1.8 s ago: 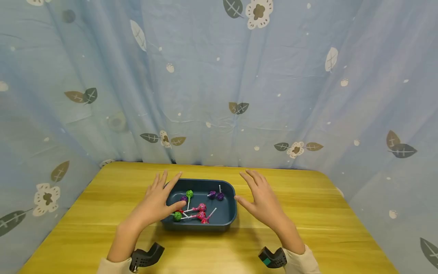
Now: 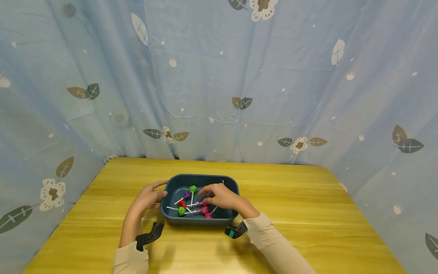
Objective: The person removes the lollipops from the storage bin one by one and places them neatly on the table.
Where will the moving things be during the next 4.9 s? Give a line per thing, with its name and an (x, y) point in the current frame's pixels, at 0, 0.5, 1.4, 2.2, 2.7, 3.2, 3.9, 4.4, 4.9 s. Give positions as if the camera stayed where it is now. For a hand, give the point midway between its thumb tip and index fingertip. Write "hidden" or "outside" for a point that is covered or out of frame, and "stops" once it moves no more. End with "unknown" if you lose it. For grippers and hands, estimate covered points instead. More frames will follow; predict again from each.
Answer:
pink lollipop: (204, 202) (204, 202) (208, 199) (225, 188) (243, 181) (251, 181) (254, 185) (253, 190) (253, 193)
right hand: (199, 198) (198, 203) (203, 198) (223, 188) (239, 180) (248, 180) (252, 183) (251, 188) (250, 190)

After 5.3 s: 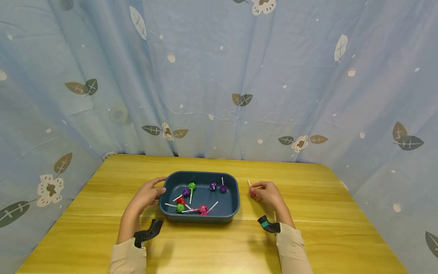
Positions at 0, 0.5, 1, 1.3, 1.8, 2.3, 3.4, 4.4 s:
right hand: (250, 189) (249, 191) (250, 191) (250, 191) (253, 190) (257, 187) (236, 182) (202, 192)

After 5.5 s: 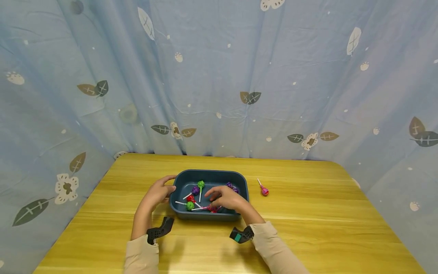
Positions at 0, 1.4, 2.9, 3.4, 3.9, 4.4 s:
pink lollipop: (211, 207) (216, 199) (232, 185) (241, 180) (253, 177) (266, 177)
right hand: (205, 202) (210, 196) (229, 180) (238, 175) (248, 171) (264, 170)

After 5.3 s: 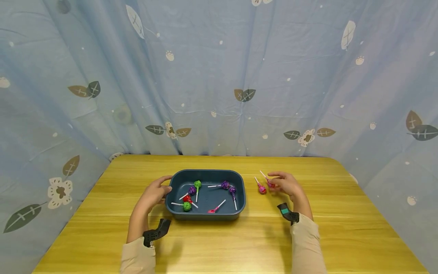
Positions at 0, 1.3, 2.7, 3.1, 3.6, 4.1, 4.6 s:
right hand: (268, 178) (266, 183) (265, 183) (266, 182) (270, 178) (268, 171) (257, 168)

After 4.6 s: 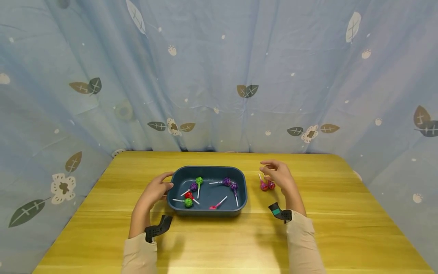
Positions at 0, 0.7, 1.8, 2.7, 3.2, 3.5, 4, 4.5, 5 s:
green lollipop: (199, 181) (199, 181) (199, 181) (199, 181) (198, 185) (201, 188) (202, 189) (202, 188) (211, 186)
right hand: (259, 165) (239, 170) (205, 176) (198, 179) (196, 183) (196, 186) (195, 187) (197, 185) (206, 183)

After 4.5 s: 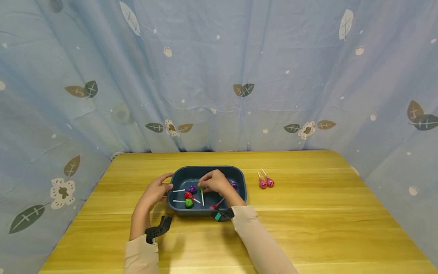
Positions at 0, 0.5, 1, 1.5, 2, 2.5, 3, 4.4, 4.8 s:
green lollipop: (201, 187) (210, 185) (225, 182) (238, 178) (250, 175) (260, 174) (273, 172) (277, 180) (276, 181)
right hand: (196, 185) (206, 182) (221, 177) (236, 173) (248, 169) (260, 167) (273, 168) (277, 178) (276, 179)

